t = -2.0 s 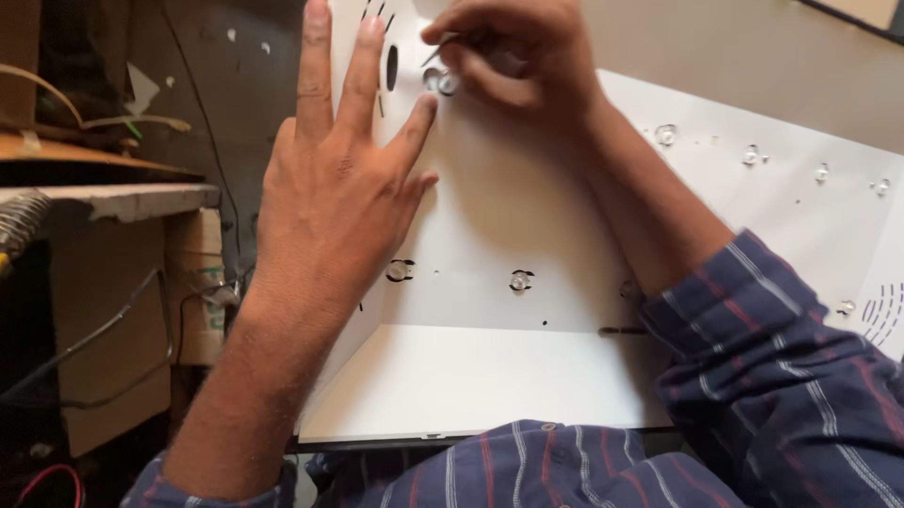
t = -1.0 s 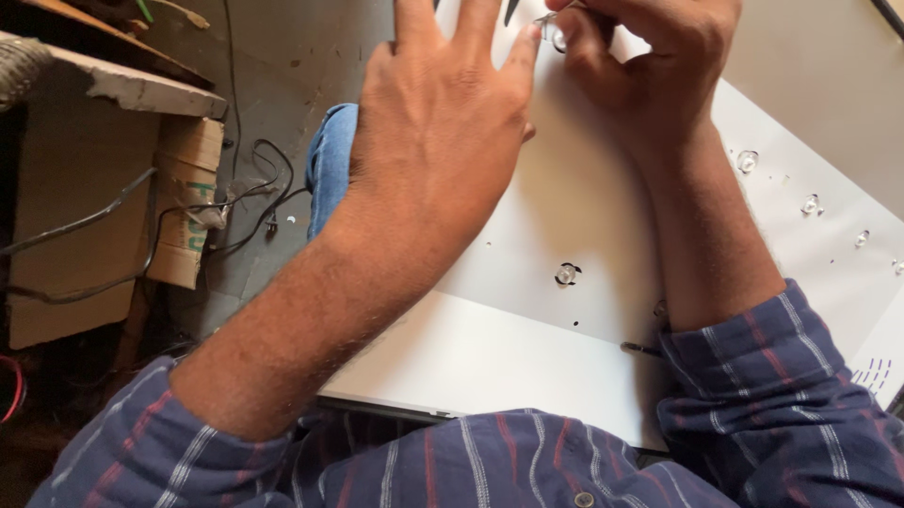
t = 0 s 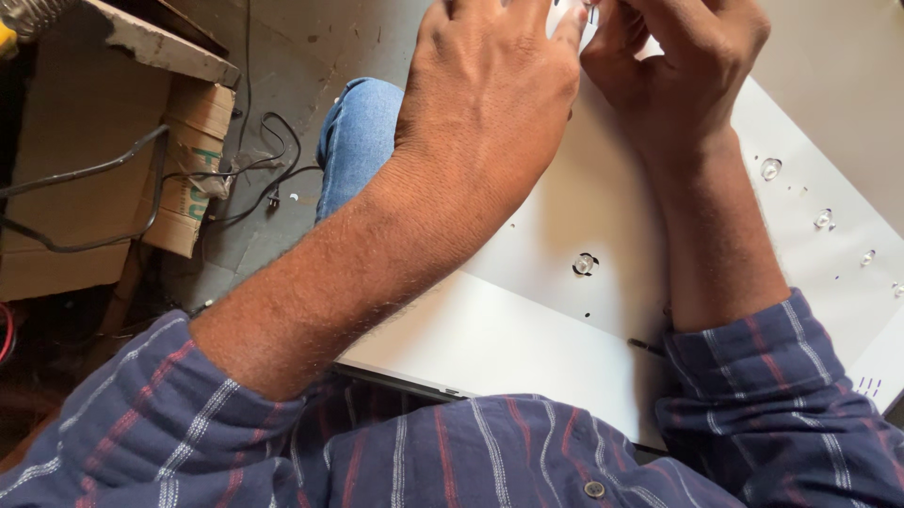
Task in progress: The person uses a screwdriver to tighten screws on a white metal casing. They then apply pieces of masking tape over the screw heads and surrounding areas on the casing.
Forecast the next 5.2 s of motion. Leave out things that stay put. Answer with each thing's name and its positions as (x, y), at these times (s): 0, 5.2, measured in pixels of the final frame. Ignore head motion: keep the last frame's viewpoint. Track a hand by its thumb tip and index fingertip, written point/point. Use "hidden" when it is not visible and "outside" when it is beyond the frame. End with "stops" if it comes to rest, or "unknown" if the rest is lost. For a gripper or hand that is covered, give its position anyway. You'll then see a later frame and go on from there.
left hand: (530, 66)/outside outside

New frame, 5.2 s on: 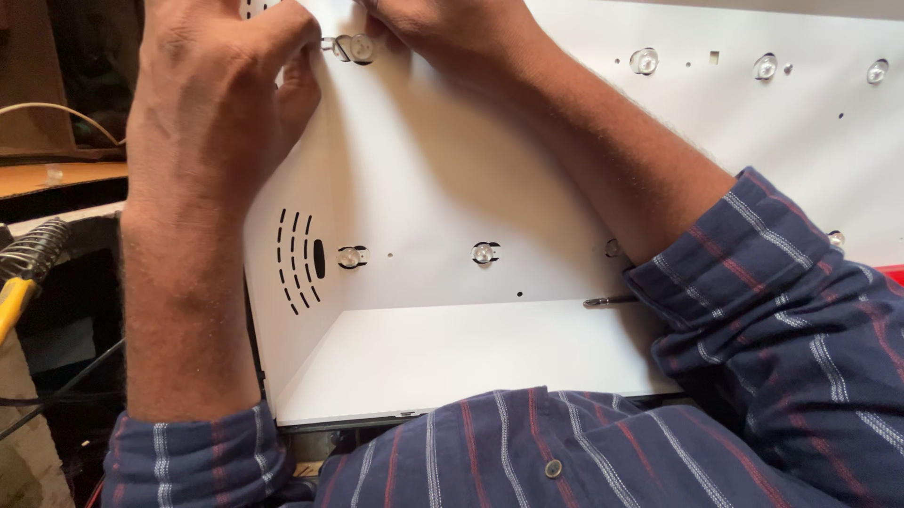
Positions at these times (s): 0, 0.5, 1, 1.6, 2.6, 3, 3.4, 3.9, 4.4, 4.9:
small thin metal pin: hidden hidden hidden (852, 335) (826, 326) (821, 335) (793, 345) (772, 354) (770, 360) (750, 365)
left hand: (296, 50)/(296, 44) (36, 91)/(34, 46) (333, 69)/(333, 68) (359, 83)/(362, 82) (293, 132)/(328, 106) (313, 117)/(318, 100) (394, 128)/(410, 104) (612, 157)/(626, 63) (630, 178)/(660, 95) (704, 201)/(740, 114)

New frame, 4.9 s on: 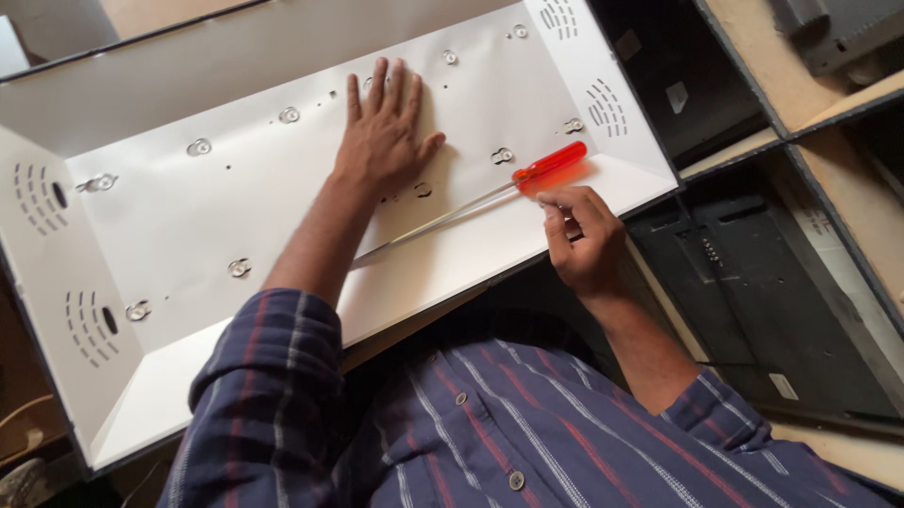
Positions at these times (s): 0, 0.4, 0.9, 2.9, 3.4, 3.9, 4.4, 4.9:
red-handled screwdriver: (466, 206) (466, 206) (466, 206) (466, 206) (466, 206) (491, 133) outside hidden
roll of masking tape: hidden hidden hidden outside outside outside outside (308, 502)
small thin metal pin: (544, 205) (549, 206) (577, 193) hidden hidden hidden hidden hidden
left hand: (442, 130)/(416, 71) (500, 128)/(483, 66) (468, 119)/(452, 63) unknown
right hand: (552, 205)/(546, 196) (563, 209)/(557, 201) (595, 197)/(585, 190) (381, 298)/(365, 298) (474, 211)/(461, 184) (541, 160)/(522, 154) (415, 334)/(392, 291) (476, 210)/(460, 182)

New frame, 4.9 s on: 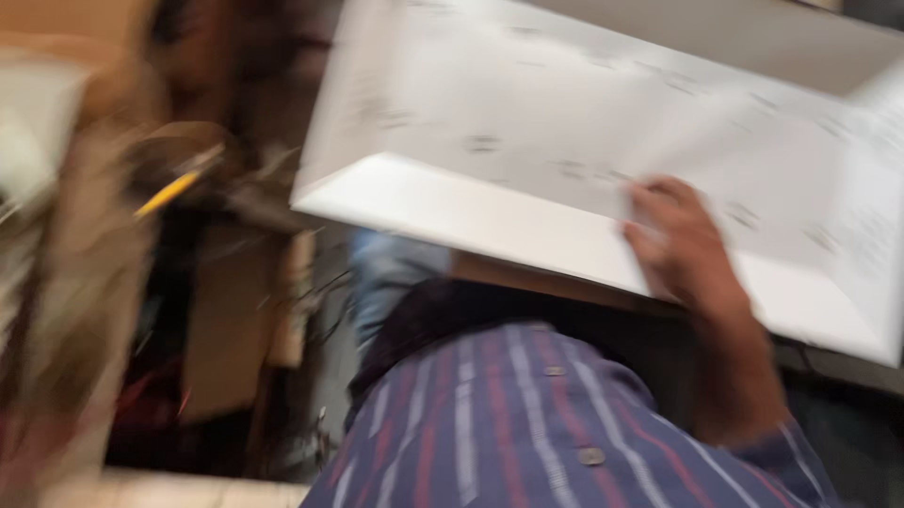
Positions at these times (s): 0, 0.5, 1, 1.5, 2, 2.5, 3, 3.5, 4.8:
roll of masking tape: (305, 346) (406, 342) (519, 339) (507, 311) (540, 339) (502, 326) (523, 356) (366, 198) (371, 196)
small piece of masking tape: hidden hidden hidden hidden hidden (595, 337) (584, 349) (628, 309) (598, 330)
right hand: (629, 229)/(634, 197) (646, 272)/(650, 245) (567, 373)/(572, 274) (568, 330)/(579, 293) (590, 324)/(610, 315) (585, 344)/(618, 309) (577, 347)/(597, 341) (669, 306)/(636, 288) (598, 338)/(612, 325)

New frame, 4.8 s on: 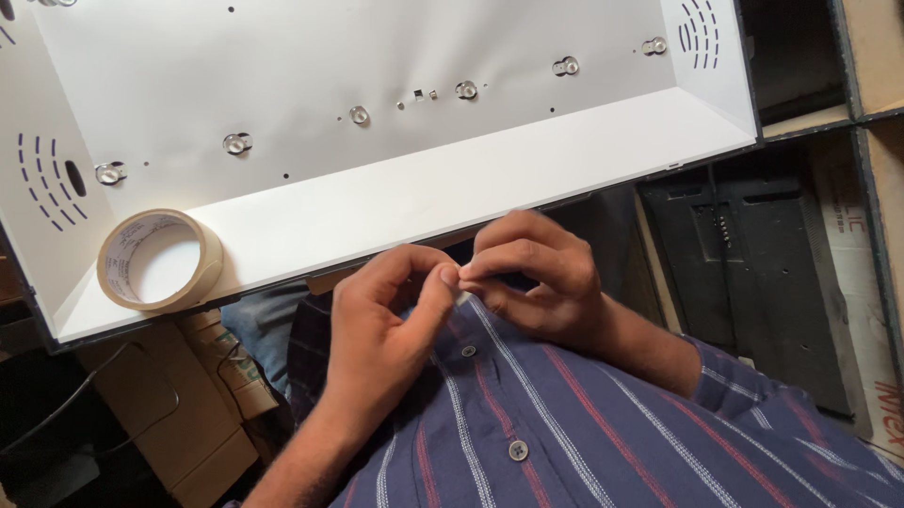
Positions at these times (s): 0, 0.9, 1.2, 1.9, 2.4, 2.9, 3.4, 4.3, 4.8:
small piece of masking tape: (455, 288) (551, 70) (570, 56) (566, 62) (569, 62) (567, 63) (567, 58) (533, 113) (533, 113)
small piece of masking tape: (465, 285) hidden hidden (802, 54) (803, 56) (800, 57) (798, 59) (795, 60) (746, 171)
left hand: (445, 274)/(450, 276) (563, 60)/(554, 33) (577, 42)/(565, 34) (572, 55)/(563, 54) (571, 57)/(563, 56) (568, 60)/(563, 59) (565, 64)/(560, 20) (567, 97)/(566, 37) (565, 120)/(556, 81)
right hand: (468, 295)/(475, 274) (722, 78)/(766, 39) (735, 58)/(760, 22) (781, 81)/(810, 60) (777, 84)/(818, 59) (775, 86)/(812, 61) (789, 81)/(821, 58) (784, 87)/(812, 61) (770, 191)/(765, 164)

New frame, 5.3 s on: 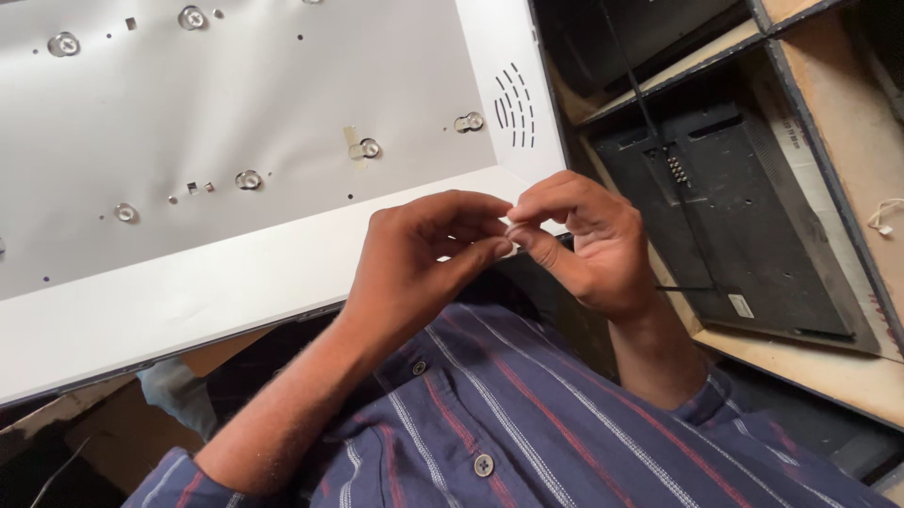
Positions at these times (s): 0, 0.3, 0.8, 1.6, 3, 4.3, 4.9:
roll of masking tape: outside outside outside outside outside outside (67, 347)
small piece of masking tape: (510, 230) (495, 215) (478, 120) (479, 116) (453, 128) (461, 124) (461, 124)
left hand: (506, 244)/(507, 210) (486, 226)/(485, 212) (459, 117)/(458, 113) (467, 110)/(464, 107) (449, 108)/(425, 109) (193, 290)/(114, 235) (146, 378)/(126, 366)
right hand: (519, 232)/(524, 211) (506, 216)/(517, 161) (566, 125)/(576, 99) (579, 158)/(588, 136) (546, 155)/(545, 107) (440, 284)/(425, 240) (525, 175)/(485, 153)

